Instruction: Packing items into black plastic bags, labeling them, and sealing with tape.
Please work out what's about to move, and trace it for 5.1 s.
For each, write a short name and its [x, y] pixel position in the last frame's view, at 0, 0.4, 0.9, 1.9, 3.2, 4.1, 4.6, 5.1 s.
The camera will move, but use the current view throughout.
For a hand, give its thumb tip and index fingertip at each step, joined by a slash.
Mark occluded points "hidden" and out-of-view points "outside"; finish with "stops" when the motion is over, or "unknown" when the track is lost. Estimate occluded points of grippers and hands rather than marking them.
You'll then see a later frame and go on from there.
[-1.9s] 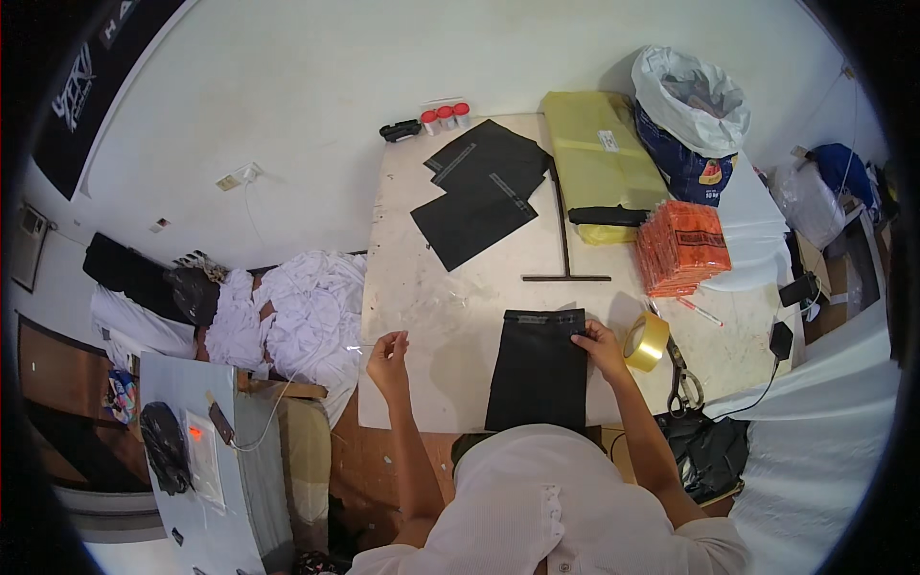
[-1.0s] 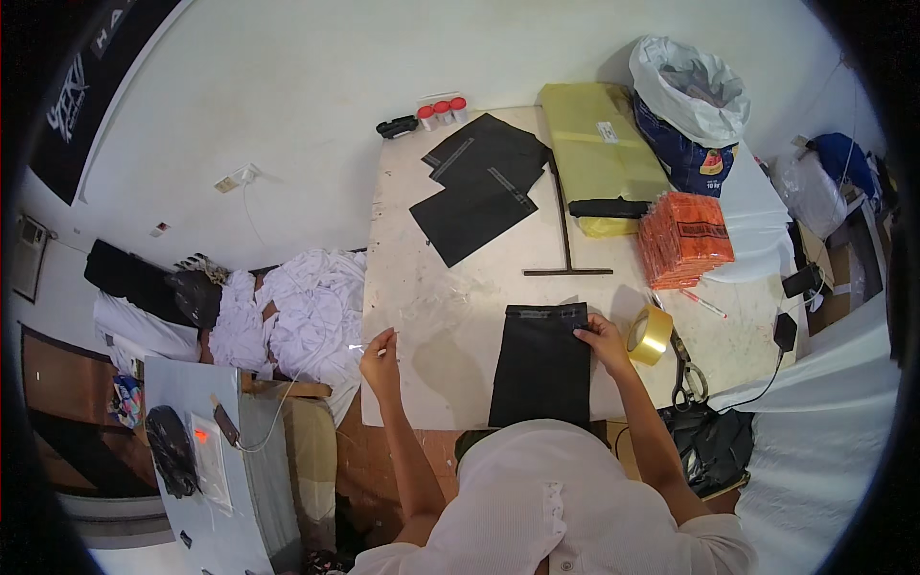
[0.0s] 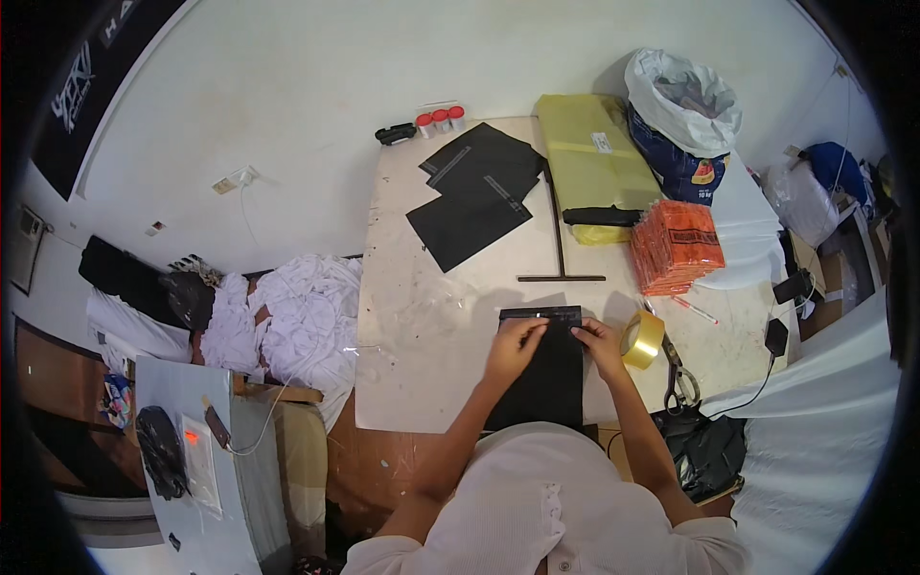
clear adhesive liner strip: [551, 316] [577, 342] [571, 332] [451, 292] hidden hidden hidden hidden
left hand: [540, 329]/[541, 320] [574, 329]/[576, 318] [562, 312]/[562, 307] [440, 296]/[442, 280] [505, 323]/[502, 321] [504, 331]/[503, 328] [502, 339]/[505, 334] [500, 347]/[505, 342]
right hand: [575, 329]/[572, 327] [578, 330]/[573, 326] [578, 334]/[573, 329] [576, 327]/[580, 318] [582, 327]/[579, 321] [584, 339]/[581, 331] [587, 343]/[583, 337] [587, 350]/[583, 342]

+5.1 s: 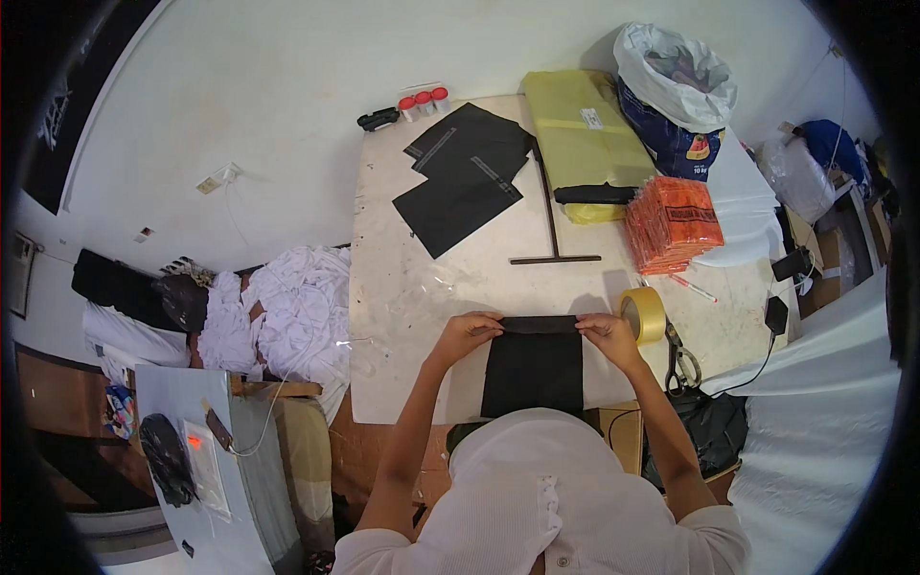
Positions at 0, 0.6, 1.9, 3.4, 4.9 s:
black plastic mailer bag: [535, 368] [534, 367] [535, 369] [536, 336] [524, 320]
orange packet in clear wrap: [684, 213] [684, 213] [684, 213] [684, 213] [687, 317]
left hand: [495, 333]/[500, 328] [496, 337]/[499, 331] [533, 358]/[533, 326] [535, 347]/[531, 319] [540, 361]/[556, 330]
right hand: [584, 332]/[579, 325] [585, 336]/[579, 329] [538, 367]/[547, 329] [635, 270]/[649, 244] [724, 292]/[726, 278]

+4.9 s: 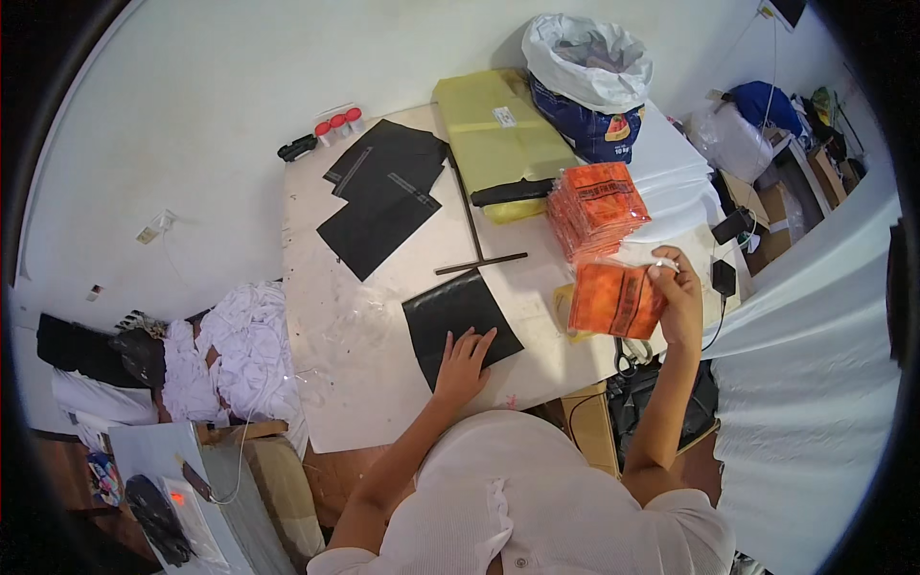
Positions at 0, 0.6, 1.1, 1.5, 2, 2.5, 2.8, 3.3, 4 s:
black plastic mailer bag: [459, 328] [451, 325] [453, 326] [452, 327] [444, 335] [437, 334] [427, 340] [432, 341] [451, 338]
orange packet in clear wrap: [617, 299] [549, 405] [539, 398] [537, 396] [544, 395] [505, 349] [502, 362] [504, 351] [498, 356]
left hand: [482, 365]/[492, 333] [475, 341]/[474, 333] [484, 344]/[478, 338] [473, 336]/[471, 330] [472, 340]/[472, 327] [463, 334]/[465, 320] [462, 329]/[462, 315] [456, 324]/[454, 307] [474, 321]/[471, 307]
right hand: [653, 268]/[654, 253] [512, 354]/[516, 352] [496, 336]/[495, 353] [509, 336]/[503, 350] [529, 389]/[523, 377] [535, 328]/[535, 319] [526, 358]/[528, 339] [536, 350]/[535, 344] [523, 326]/[501, 330]

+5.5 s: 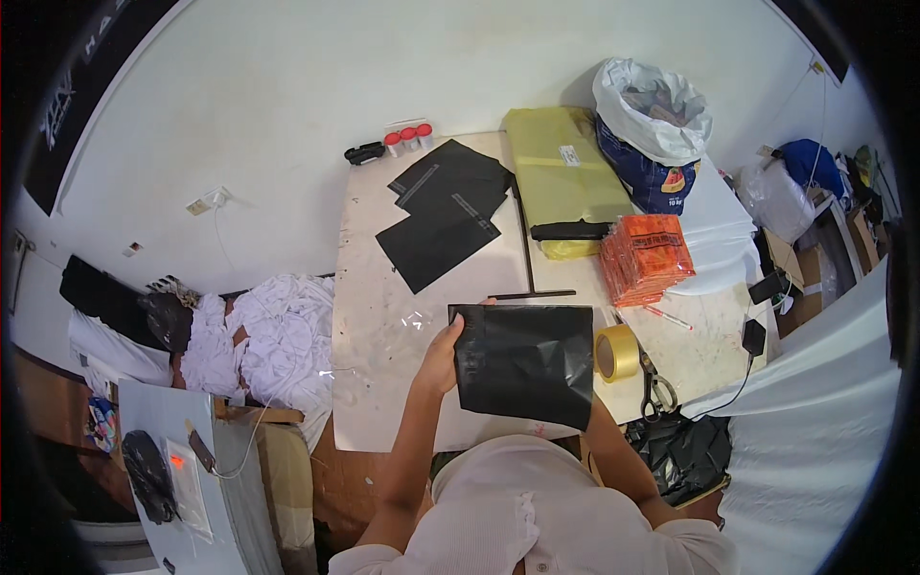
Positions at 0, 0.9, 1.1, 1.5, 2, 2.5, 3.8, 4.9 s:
black plastic mailer bag: [523, 362] [530, 373] [531, 373] [528, 368] [504, 333] [497, 331] [505, 386] [512, 410]
left hand: [456, 312]/[488, 306] [467, 333]/[488, 330] [470, 334]/[489, 330] [470, 351]/[495, 348] [432, 346]/[462, 325] [429, 351]/[456, 324] [472, 372]/[487, 374] [458, 403]/[471, 404]
right hand: [535, 367]/[526, 354] [543, 338]/[532, 327] [541, 331]/[530, 320] unknown

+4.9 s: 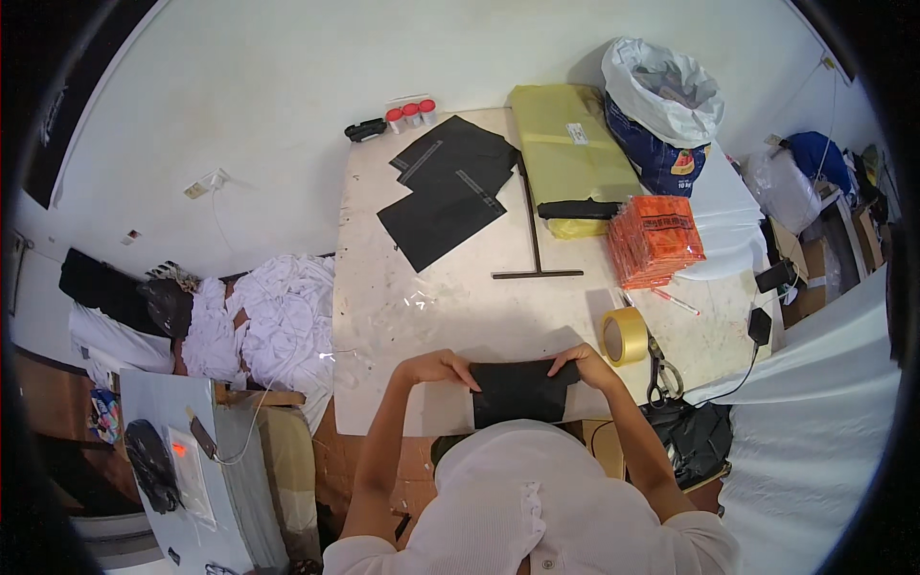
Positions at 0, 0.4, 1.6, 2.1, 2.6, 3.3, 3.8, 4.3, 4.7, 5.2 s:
black plastic mailer bag: [519, 392] [522, 395] [522, 373] [517, 325] [518, 325] [524, 320] stops
left hand: [464, 385]/[478, 385] [507, 366]/[505, 368] [483, 353]/[485, 342] [507, 325]/[503, 296] [525, 343]/[529, 321] [535, 336]/[538, 313] [530, 340]/[531, 317] [577, 335]/[581, 317] [619, 341]/[629, 301] [629, 350]/[635, 336]
right hand: [563, 370]/[551, 372] [569, 372]/[555, 375] [553, 356]/[546, 349] [546, 312]/[542, 300] [539, 268]/[552, 264] [519, 283]/[531, 284] [523, 292]/[535, 285] [625, 342]/[629, 327] [615, 367]/[624, 334] [615, 384]/[626, 349]

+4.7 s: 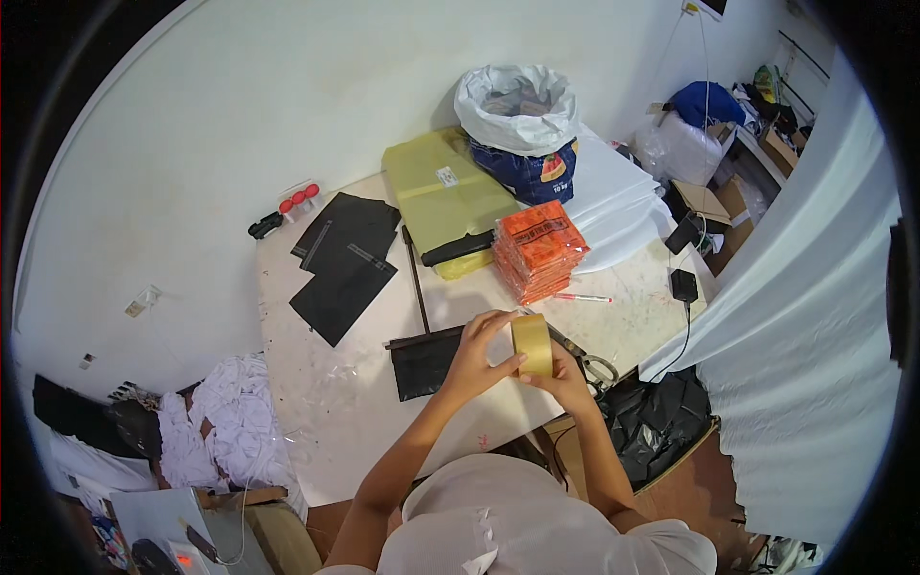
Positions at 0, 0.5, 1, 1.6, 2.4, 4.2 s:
roll of yellowish packing tape: [532, 346] [528, 352] [548, 372] [574, 400] [558, 399] [513, 351]
left hand: [520, 355]/[516, 316] [523, 361]/[521, 346] [540, 375]/[526, 366] [563, 406]/[551, 392] [495, 344]/[495, 342] [449, 338]/[505, 380]
right hand: [524, 380]/[525, 346] [525, 395]/[524, 360] [549, 412]/[538, 381] [576, 431]/[567, 409] [562, 439]/[551, 410] [588, 333]/[585, 323]

